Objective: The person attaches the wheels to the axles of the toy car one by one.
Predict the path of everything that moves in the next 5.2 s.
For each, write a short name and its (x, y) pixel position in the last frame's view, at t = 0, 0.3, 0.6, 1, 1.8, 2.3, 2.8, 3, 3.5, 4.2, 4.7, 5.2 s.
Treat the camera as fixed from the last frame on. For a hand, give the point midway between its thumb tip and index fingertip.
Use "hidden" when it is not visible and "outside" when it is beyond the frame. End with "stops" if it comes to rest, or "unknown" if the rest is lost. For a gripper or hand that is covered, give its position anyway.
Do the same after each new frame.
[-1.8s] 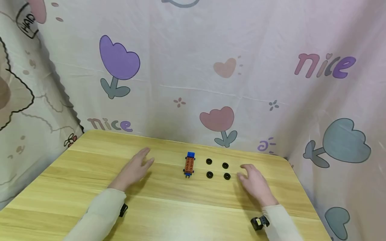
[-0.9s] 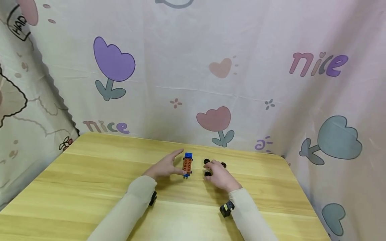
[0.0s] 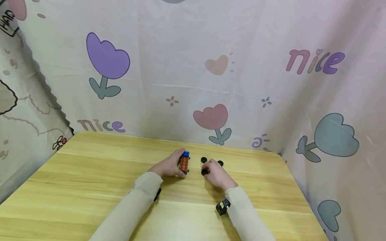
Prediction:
blue and orange toy car body: (184, 164) (185, 165) (186, 165) (187, 165) (191, 167) (192, 166) stops
black toy wheel: (204, 172) (205, 172) (205, 170) (206, 168) (202, 171) (199, 173) (197, 174) stops
left hand: (181, 163) (182, 162) (183, 163) (184, 164) (186, 166) (188, 166) (188, 167) (188, 166) (190, 164) (189, 161) stops
right hand: (199, 174) (199, 173) (199, 173) (200, 169) (196, 173) (193, 177) (191, 177) (191, 177) (191, 178) (192, 173) stops

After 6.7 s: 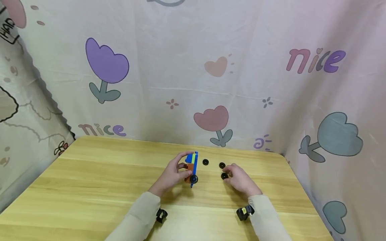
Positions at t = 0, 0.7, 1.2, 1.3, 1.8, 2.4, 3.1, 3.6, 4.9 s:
black toy wheel: (224, 176) (224, 174) (222, 171) (221, 170) (216, 168) (212, 167) (204, 165) (201, 165) (199, 166)
right hand: (220, 177) (219, 177) (217, 173) (216, 172) (211, 170) (206, 169) (199, 167) (196, 166) (196, 165)

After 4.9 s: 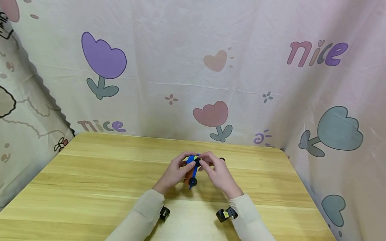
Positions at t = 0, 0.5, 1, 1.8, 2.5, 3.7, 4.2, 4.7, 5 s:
blue and orange toy car body: (192, 170) (194, 171) (195, 172) (195, 171) (192, 163) (193, 161) (194, 162) (194, 165) (196, 165)
black toy wheel: (193, 182) (196, 183) (197, 184) (197, 183) (198, 172) (204, 163) (205, 164) (205, 161) (205, 159)
black toy wheel: (198, 162) (198, 164) (200, 163) (199, 163) (194, 152) (192, 149) (193, 151) (191, 156) hidden
left hand: (192, 159) (193, 161) (194, 161) (194, 161) (187, 155) (184, 156) (187, 160) (189, 166) (190, 166)
right hand: (195, 161) (196, 163) (197, 163) (197, 162) (196, 167) (197, 165) (198, 166) (202, 163) (205, 160)

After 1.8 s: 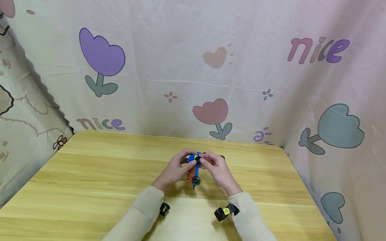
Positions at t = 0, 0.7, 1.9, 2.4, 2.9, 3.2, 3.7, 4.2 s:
blue and orange toy car body: (194, 169) (192, 161) (193, 159) (193, 160) (194, 163) stops
black toy wheel: (197, 181) (198, 170) (203, 161) (205, 162) (205, 159) (205, 157) hidden hidden
black toy wheel: (199, 161) (194, 150) (192, 147) (193, 149) (191, 155) hidden hidden hidden
left hand: (193, 159) (187, 153) (183, 155) (187, 158) (188, 164) stops
right hand: (196, 160) (195, 165) (196, 163) (198, 164) (201, 161) (204, 158) stops

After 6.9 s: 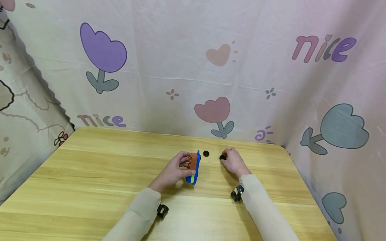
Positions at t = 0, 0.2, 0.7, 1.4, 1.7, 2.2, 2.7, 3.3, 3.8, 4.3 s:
black toy wheel: (223, 157) (223, 158) (224, 159) (218, 160) (219, 160) (218, 161) (214, 162) (206, 163) (203, 164) (202, 163)
right hand: (218, 159) (219, 159) (219, 160) (214, 162) (214, 162) (213, 163) (209, 163) (202, 164) (198, 166) (196, 165)

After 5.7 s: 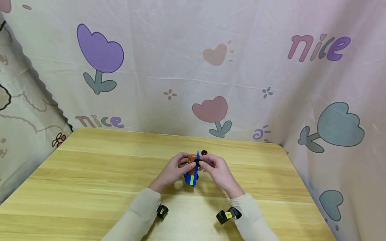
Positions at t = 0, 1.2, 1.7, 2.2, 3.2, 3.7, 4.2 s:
black toy wheel: (204, 153) (204, 153) (204, 153) (204, 153) (204, 154) (209, 156) (212, 156)
right hand: (195, 162) (203, 160) (208, 159) (202, 154) (200, 156) (204, 158) (208, 158)

